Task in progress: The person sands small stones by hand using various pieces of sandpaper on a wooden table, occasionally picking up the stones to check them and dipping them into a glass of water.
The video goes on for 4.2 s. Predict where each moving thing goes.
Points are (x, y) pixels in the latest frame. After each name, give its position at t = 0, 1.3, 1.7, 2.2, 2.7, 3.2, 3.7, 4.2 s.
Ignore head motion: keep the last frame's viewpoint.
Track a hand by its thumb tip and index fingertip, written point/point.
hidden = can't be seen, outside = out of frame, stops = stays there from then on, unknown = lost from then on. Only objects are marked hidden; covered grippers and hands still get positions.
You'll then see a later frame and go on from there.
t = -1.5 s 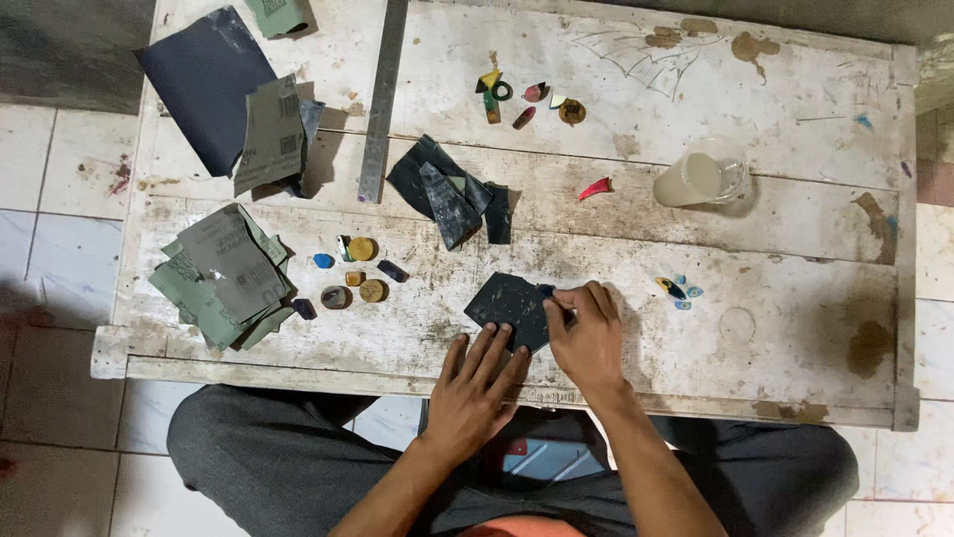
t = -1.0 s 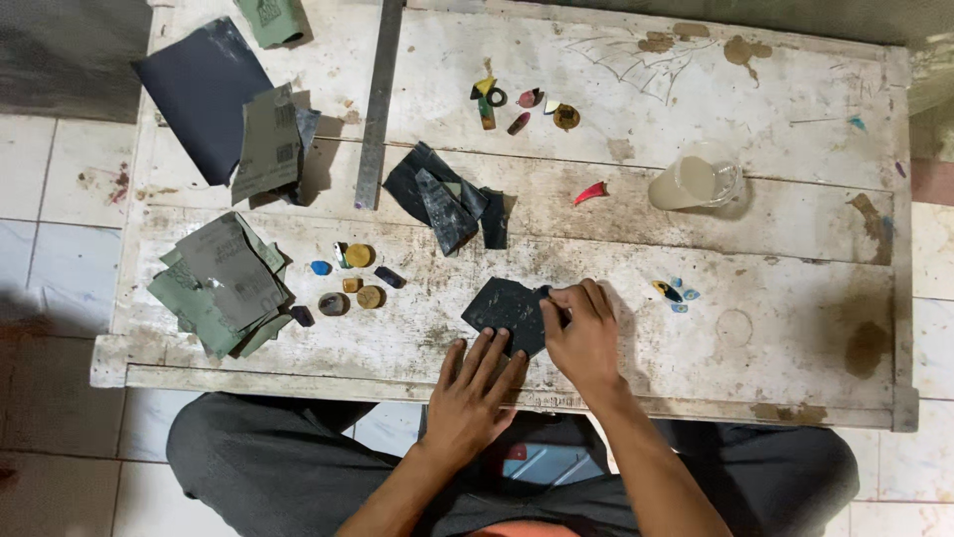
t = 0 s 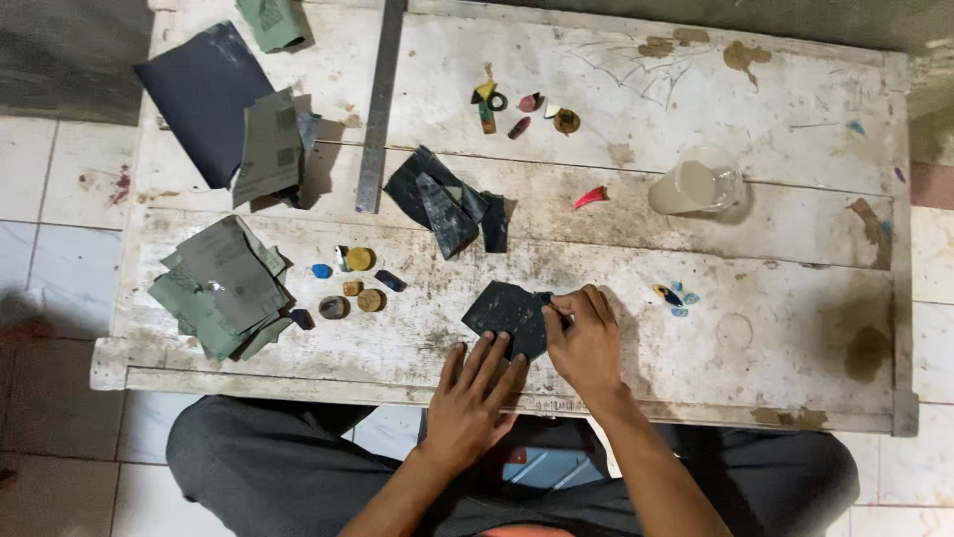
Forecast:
small dark stone with amber end: (546, 298) (555, 320) (554, 324) (553, 325) (555, 325) (555, 323) (554, 323) (552, 316)
right hand: (550, 307)/(557, 310) (556, 328)/(561, 330) (555, 334)/(561, 332) (554, 336)/(562, 339) (558, 335)/(565, 337) (556, 333)/(563, 335) (557, 332)/(563, 333) (554, 326)/(561, 327)

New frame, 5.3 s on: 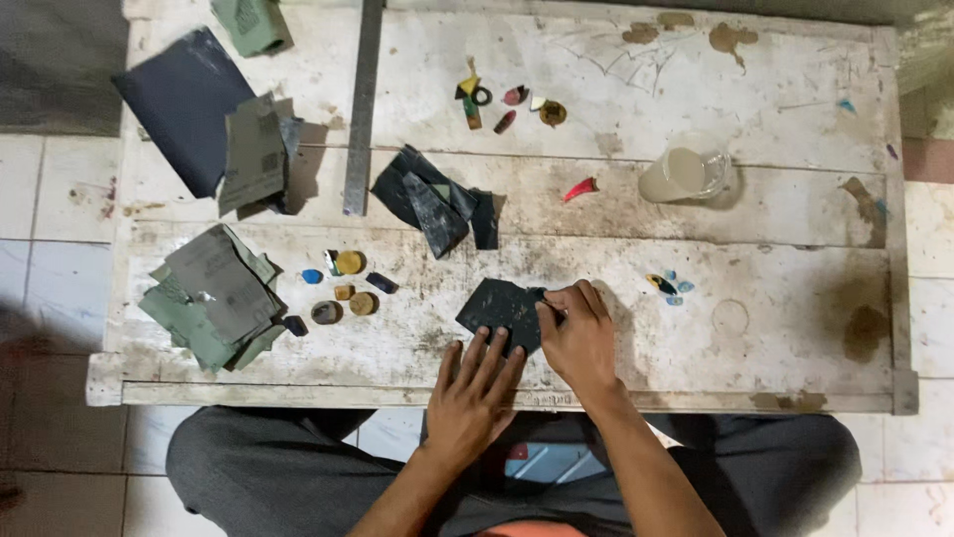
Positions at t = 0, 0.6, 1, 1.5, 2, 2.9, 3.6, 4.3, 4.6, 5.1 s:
small dark stone with amber end: (540, 295) (544, 301) (539, 295) (539, 296) (543, 297) (542, 294) (549, 323) (540, 297) (547, 324) (550, 325)
right hand: (543, 304)/(549, 303) (549, 310)/(554, 317) (545, 303)/(550, 304) (544, 305)/(549, 304) (548, 307)/(549, 307) (544, 300)/(546, 300) (551, 333)/(554, 333) (544, 308)/(548, 310) (549, 338)/(555, 335) (550, 338)/(557, 332)

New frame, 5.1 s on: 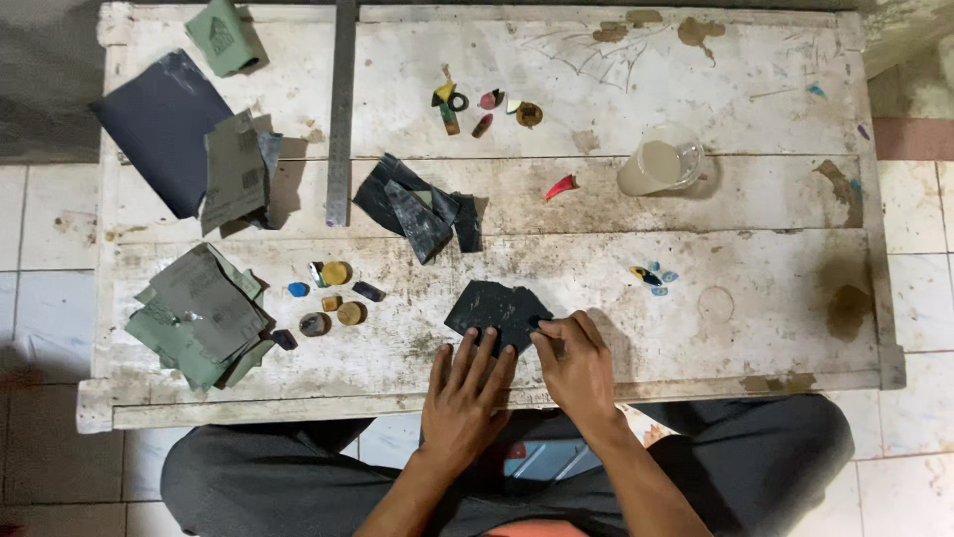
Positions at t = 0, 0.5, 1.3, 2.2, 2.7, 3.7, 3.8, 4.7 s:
small dark stone with amber end: (535, 322) (533, 320) (520, 294) (521, 297) (518, 301) (549, 335) (560, 345) (545, 312)
right hand: (536, 336)/(543, 329) (534, 333)/(539, 328) (520, 307)/(525, 302) (522, 308)/(524, 308) (520, 311)/(521, 309) (569, 341)/(565, 326) (572, 345)/(563, 329) (538, 319)/(538, 302)

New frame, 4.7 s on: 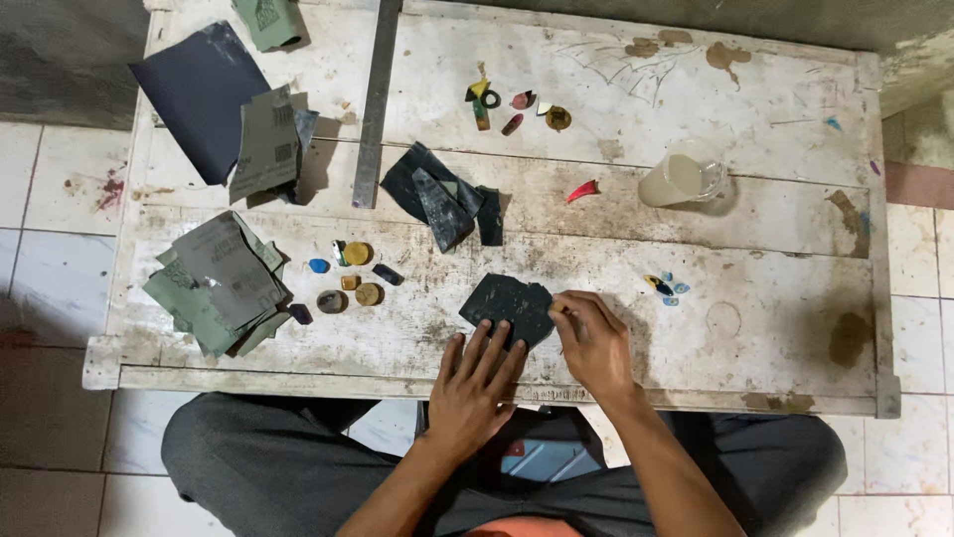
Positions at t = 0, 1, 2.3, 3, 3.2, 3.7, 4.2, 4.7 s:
small black sandpaper piece: (507, 309) (507, 310) (518, 311) (599, 355) (617, 367) (601, 338) (554, 341) (548, 327)
small dark stone with amber end: (562, 309) (544, 362) (607, 335) (641, 401) (673, 417) (647, 400) (600, 356) (555, 366)
left hand: (514, 387)/(524, 340) (508, 362)/(507, 341) (477, 305)/(466, 311) (592, 404)/(590, 363) (594, 412)/(596, 380) (560, 356)/(567, 345) (521, 348)/(529, 329) (546, 386)/(534, 328)
right hand: (555, 315)/(555, 299) (523, 350)/(526, 351) (610, 341)/(613, 321) (643, 420)/(651, 391) (686, 442)/(688, 387) (661, 421)/(655, 396) (590, 359)/(592, 343) (546, 368)/(546, 355)

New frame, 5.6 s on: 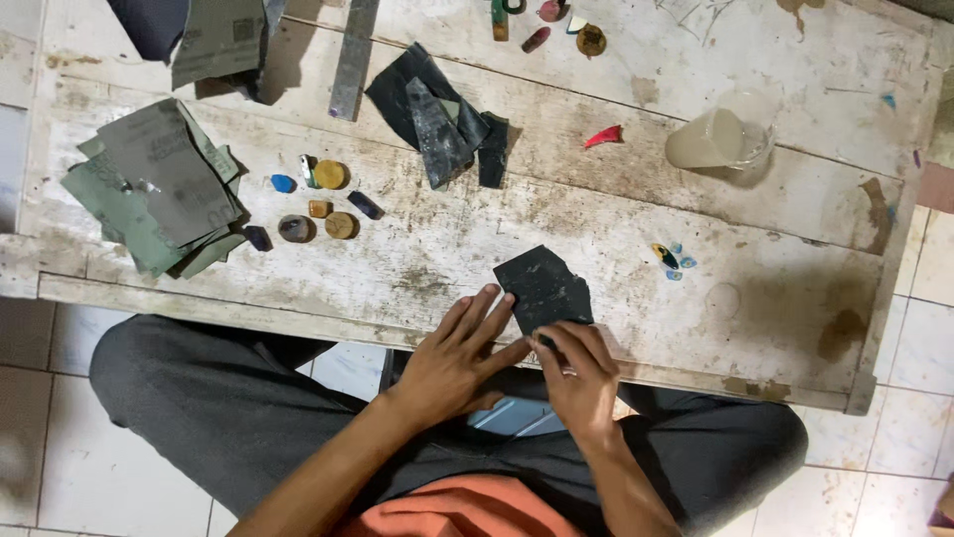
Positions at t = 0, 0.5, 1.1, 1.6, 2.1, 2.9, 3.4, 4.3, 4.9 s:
small dark stone with amber end: (547, 343) (579, 331) (565, 336) (552, 338) (550, 342) (572, 326) (544, 341) stops
left hand: (498, 394)/(535, 339) (493, 384)/(538, 346) (511, 357)/(538, 344) (511, 360)/(541, 348) (513, 356)/(543, 344) (511, 359)/(540, 344) stops
right hand: (537, 335)/(539, 325) (564, 325)/(572, 320) (554, 329)/(557, 325) (541, 333)/(545, 327) (538, 337)/(543, 331) (556, 325)/(567, 316) (533, 337)/(538, 331) stops

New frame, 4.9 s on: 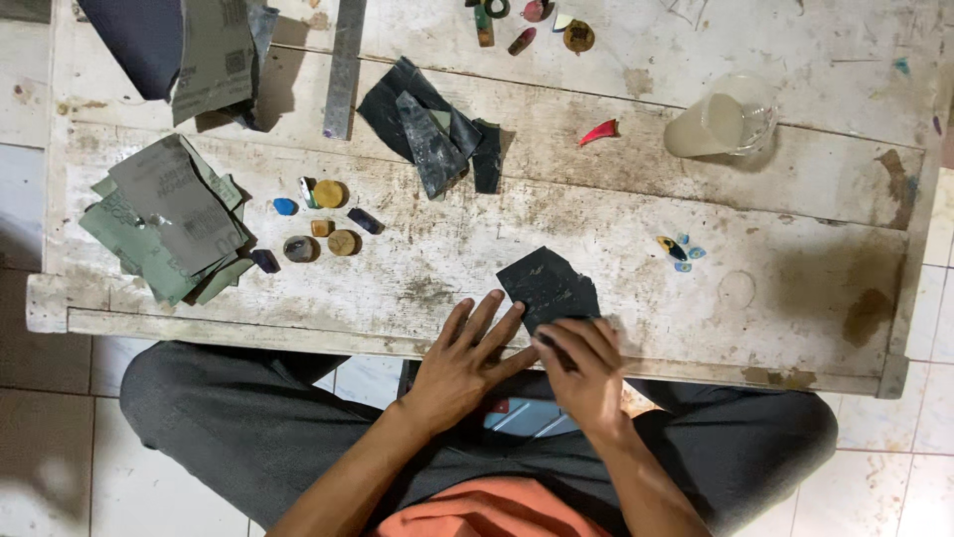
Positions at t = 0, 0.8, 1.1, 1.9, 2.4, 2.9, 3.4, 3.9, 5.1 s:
small dark stone with amber end: (546, 342) (578, 319) (573, 324) (567, 330) (548, 338) (581, 320) (544, 346) (582, 323) (557, 339)
right hand: (536, 336)/(541, 329) (566, 316)/(571, 310) (560, 323)/(565, 316) (554, 325)/(560, 320) (533, 336)/(539, 331) (567, 317)/(575, 309) (532, 343)/(535, 336) (568, 318)/(576, 312) (544, 335)/(550, 329)

